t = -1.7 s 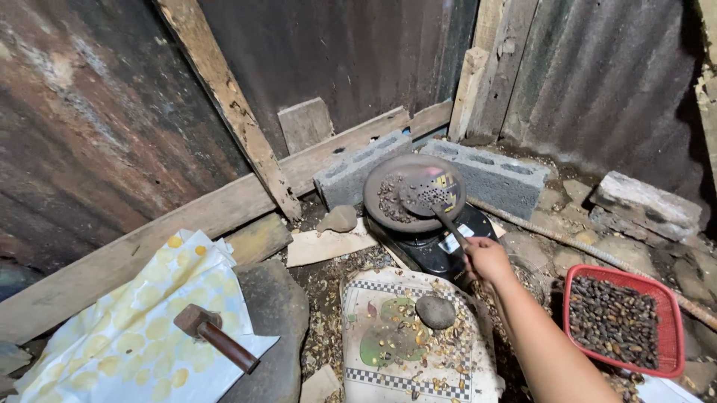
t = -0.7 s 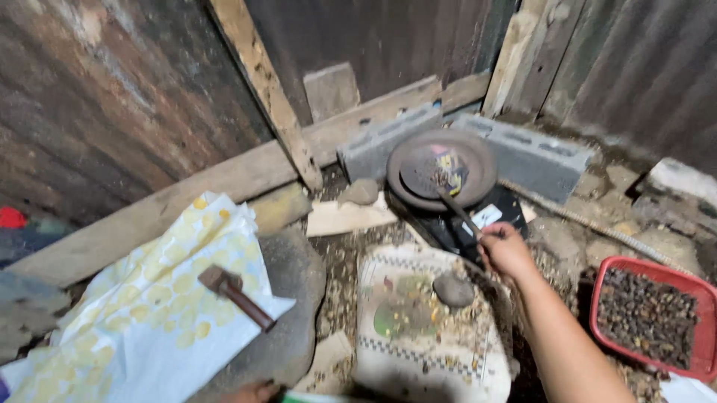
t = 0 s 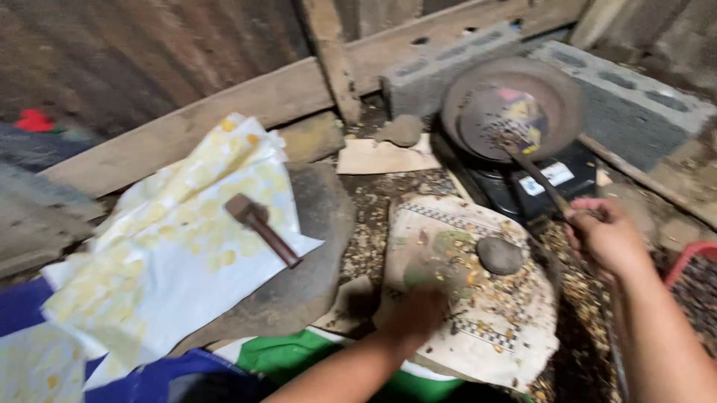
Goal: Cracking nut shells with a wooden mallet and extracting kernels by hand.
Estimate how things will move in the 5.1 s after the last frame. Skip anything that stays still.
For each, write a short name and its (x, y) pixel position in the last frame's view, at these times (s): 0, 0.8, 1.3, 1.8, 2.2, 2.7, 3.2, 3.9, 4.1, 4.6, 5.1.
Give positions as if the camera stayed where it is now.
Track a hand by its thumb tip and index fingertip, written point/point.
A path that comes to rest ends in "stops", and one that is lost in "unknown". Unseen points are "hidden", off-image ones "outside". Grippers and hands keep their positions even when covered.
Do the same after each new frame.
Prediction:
perforated metal skimmer: (504, 128) (514, 124) (463, 223) (499, 87) stops
round grey pounding stone: (499, 255) (499, 255) (499, 255) (499, 255) (498, 232) (464, 223) (467, 216) (458, 238) (459, 236) (452, 243) (430, 238)
scoop of roasted nuts: (504, 138) (511, 131) (468, 225) hidden hidden hidden hidden hidden hidden hidden hidden
left hand: (441, 305)/(447, 310) (478, 310)/(475, 320) (477, 275)/(434, 226) (458, 273)/(454, 257) (453, 264)/(445, 262) (450, 266)/(443, 255) (448, 261)/(442, 249) (451, 264)/(446, 255) (458, 272)/(453, 260) (443, 258)/(439, 253) (441, 263)/(433, 246)
right hand: (574, 214)/(576, 208) (586, 211)/(587, 203) (619, 316)/(607, 290) (556, 176)/(543, 182) (507, 252)/(510, 224) (478, 237)/(485, 215) (482, 234)/(490, 212) (474, 261)/(479, 238) (476, 257)/(481, 232) (465, 259)/(471, 237) (454, 261)/(454, 235)

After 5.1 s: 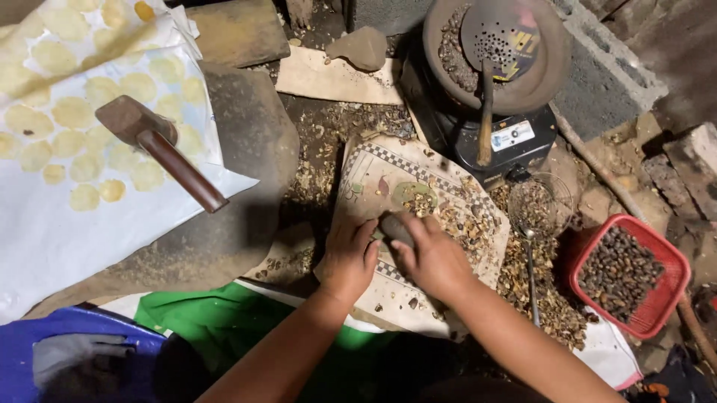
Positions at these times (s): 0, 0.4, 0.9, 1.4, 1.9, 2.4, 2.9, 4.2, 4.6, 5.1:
round grey pounding stone: (395, 229) (399, 235) (401, 223) (393, 213) (385, 224) (394, 221) (390, 211) (477, 245) stops
left hand: (382, 244)/(377, 224) (379, 237)/(376, 229) (375, 234)/(380, 223) (371, 230)/(368, 226) (367, 234)/(363, 229) (370, 235)/(361, 212) (368, 235)/(362, 203) (365, 231)/(366, 222) (361, 247)/(361, 247) (366, 265)/(371, 260)
right hand: (399, 247)/(403, 216) (402, 252)/(407, 225) (397, 233)/(406, 206) (396, 226)/(403, 203) (391, 242)/(389, 211) (394, 235)/(401, 213) (388, 224)/(395, 198) (407, 237)/(404, 232) (465, 207)/(455, 208) (470, 211)/(459, 211)

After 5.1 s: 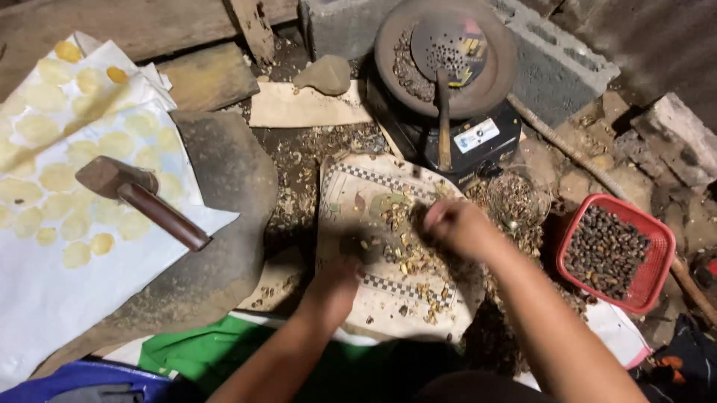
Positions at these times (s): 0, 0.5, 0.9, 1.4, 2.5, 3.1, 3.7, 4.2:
mallet with brown handle: (121, 184) (121, 184) (121, 184) (129, 195) (171, 244) (175, 215) (165, 234) (143, 237)
handful of pale kernels: (365, 244) (346, 282) hidden hidden hidden hidden hidden hidden
left hand: (352, 281)/(357, 275) (357, 280)/(358, 270) (125, 299)/(153, 257) (31, 249)/(33, 242) (48, 261)/(29, 247) (148, 264)/(140, 262) (26, 267)/(28, 257) (103, 281)/(94, 262)
right hand: (441, 213)/(430, 215) (396, 284)/(397, 261) (297, 258)/(291, 228) (119, 227)/(148, 209) (162, 274)/(196, 266) (158, 265)/(187, 262) (155, 266)/(186, 245) (124, 278)/(160, 268)

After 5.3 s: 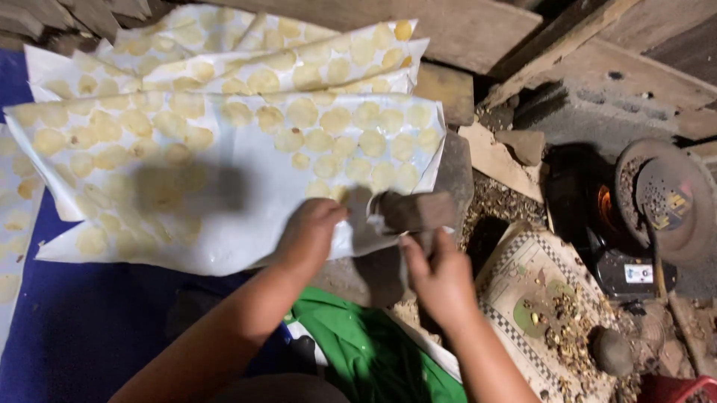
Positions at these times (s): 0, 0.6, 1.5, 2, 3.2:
mallet with brown handle: (416, 213) (396, 223) (379, 219) (370, 225) (423, 203)
white plastic sheet with yellow discs: (241, 179) (241, 179) (241, 179) (241, 179) (256, 177)
left hand: (336, 214)/(339, 215) (333, 218)/(337, 206) (330, 221)/(332, 214) (327, 256)/(335, 246) (340, 199)/(336, 178)
right hand: (405, 249)/(420, 246) (388, 250)/(408, 245) (539, 320)/(544, 321) (385, 259)/(407, 249) (420, 229)/(436, 233)

